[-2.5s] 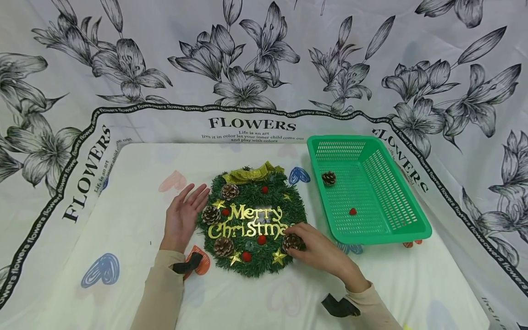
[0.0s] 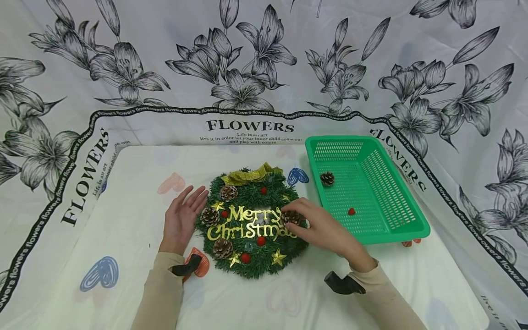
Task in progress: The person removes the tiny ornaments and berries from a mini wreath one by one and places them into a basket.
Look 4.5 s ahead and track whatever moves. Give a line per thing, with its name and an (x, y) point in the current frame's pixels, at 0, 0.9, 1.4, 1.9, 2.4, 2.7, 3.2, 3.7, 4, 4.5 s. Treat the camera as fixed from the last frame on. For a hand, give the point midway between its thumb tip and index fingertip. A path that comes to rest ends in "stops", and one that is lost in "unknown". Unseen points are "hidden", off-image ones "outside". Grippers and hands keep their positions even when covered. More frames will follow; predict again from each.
brown pine cone: (290, 218) (298, 206) (308, 195) (323, 175) (333, 162) (338, 158) (344, 155) (347, 155) (348, 156) (348, 161)
right hand: (277, 219) (286, 209) (296, 199) (313, 177) (325, 159) (330, 153) (336, 150) (340, 150) (340, 152) (340, 157)

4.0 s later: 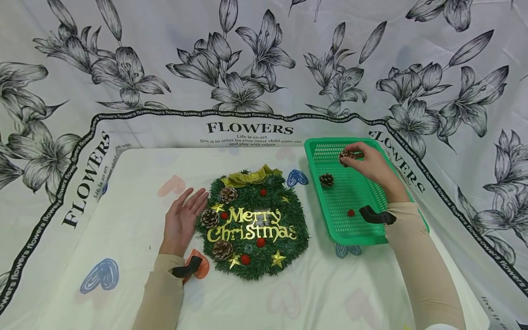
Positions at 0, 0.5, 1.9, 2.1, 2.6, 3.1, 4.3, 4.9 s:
brown pine cone: (346, 158) (347, 162) (345, 170) (344, 170) (341, 176) stops
right hand: (339, 154) (339, 158) (337, 166) (337, 166) (337, 167) (333, 160) (298, 147) (278, 152)

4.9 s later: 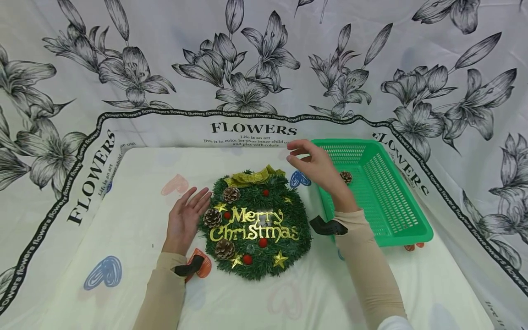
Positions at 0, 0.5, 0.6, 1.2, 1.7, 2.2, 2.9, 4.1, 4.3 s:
right hand: (282, 153) (269, 161) (267, 163) (259, 172) (258, 179) (258, 184) (259, 188) (258, 194) (258, 194)

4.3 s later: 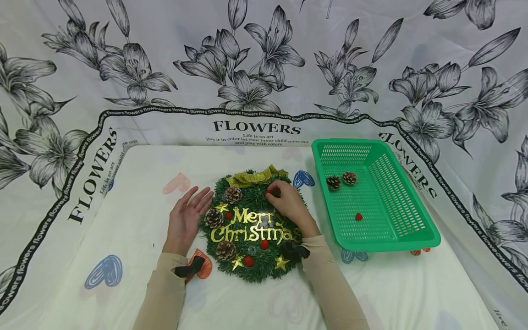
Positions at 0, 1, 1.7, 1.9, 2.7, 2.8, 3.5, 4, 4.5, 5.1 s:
small red berry: (268, 192) (265, 188) (272, 188) (274, 188) (290, 187) (292, 187) (313, 183) (325, 179) (334, 177) (340, 177)
right hand: (260, 194) (256, 192) (262, 191) (264, 191) (281, 190) (284, 189) (305, 185) (317, 179) (328, 177) (334, 178)

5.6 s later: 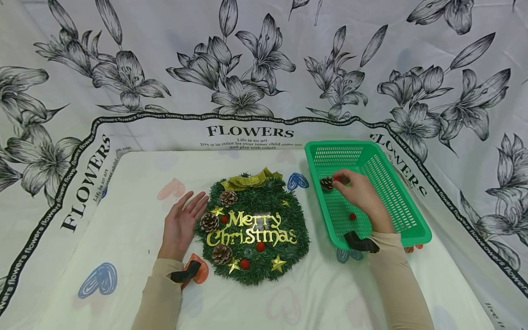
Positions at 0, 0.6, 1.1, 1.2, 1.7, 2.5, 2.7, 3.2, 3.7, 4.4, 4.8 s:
small red berry: (335, 179) (325, 194) hidden hidden hidden hidden hidden hidden hidden hidden hidden
right hand: (328, 180) (328, 178) (321, 174) (318, 175) (299, 185) (282, 201) (279, 204) (269, 213) (260, 221) (255, 231) (254, 234)

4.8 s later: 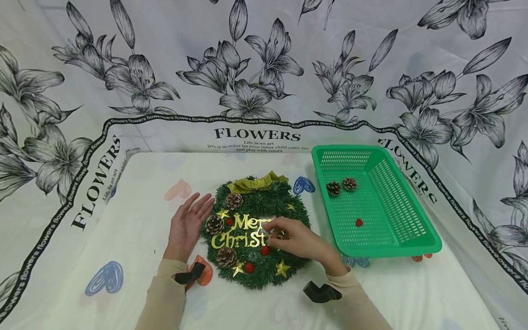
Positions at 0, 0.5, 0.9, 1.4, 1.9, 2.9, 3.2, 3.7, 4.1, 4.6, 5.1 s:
small red berry: (265, 250) (265, 250) (265, 250) (265, 250) (265, 250) (265, 251) (265, 250) (265, 248) (267, 245) (268, 238) (272, 230)
right hand: (259, 238) (258, 242) (256, 247) (255, 251) (256, 256) (257, 255) (257, 255) (256, 252) (257, 250) (259, 242) (261, 234)

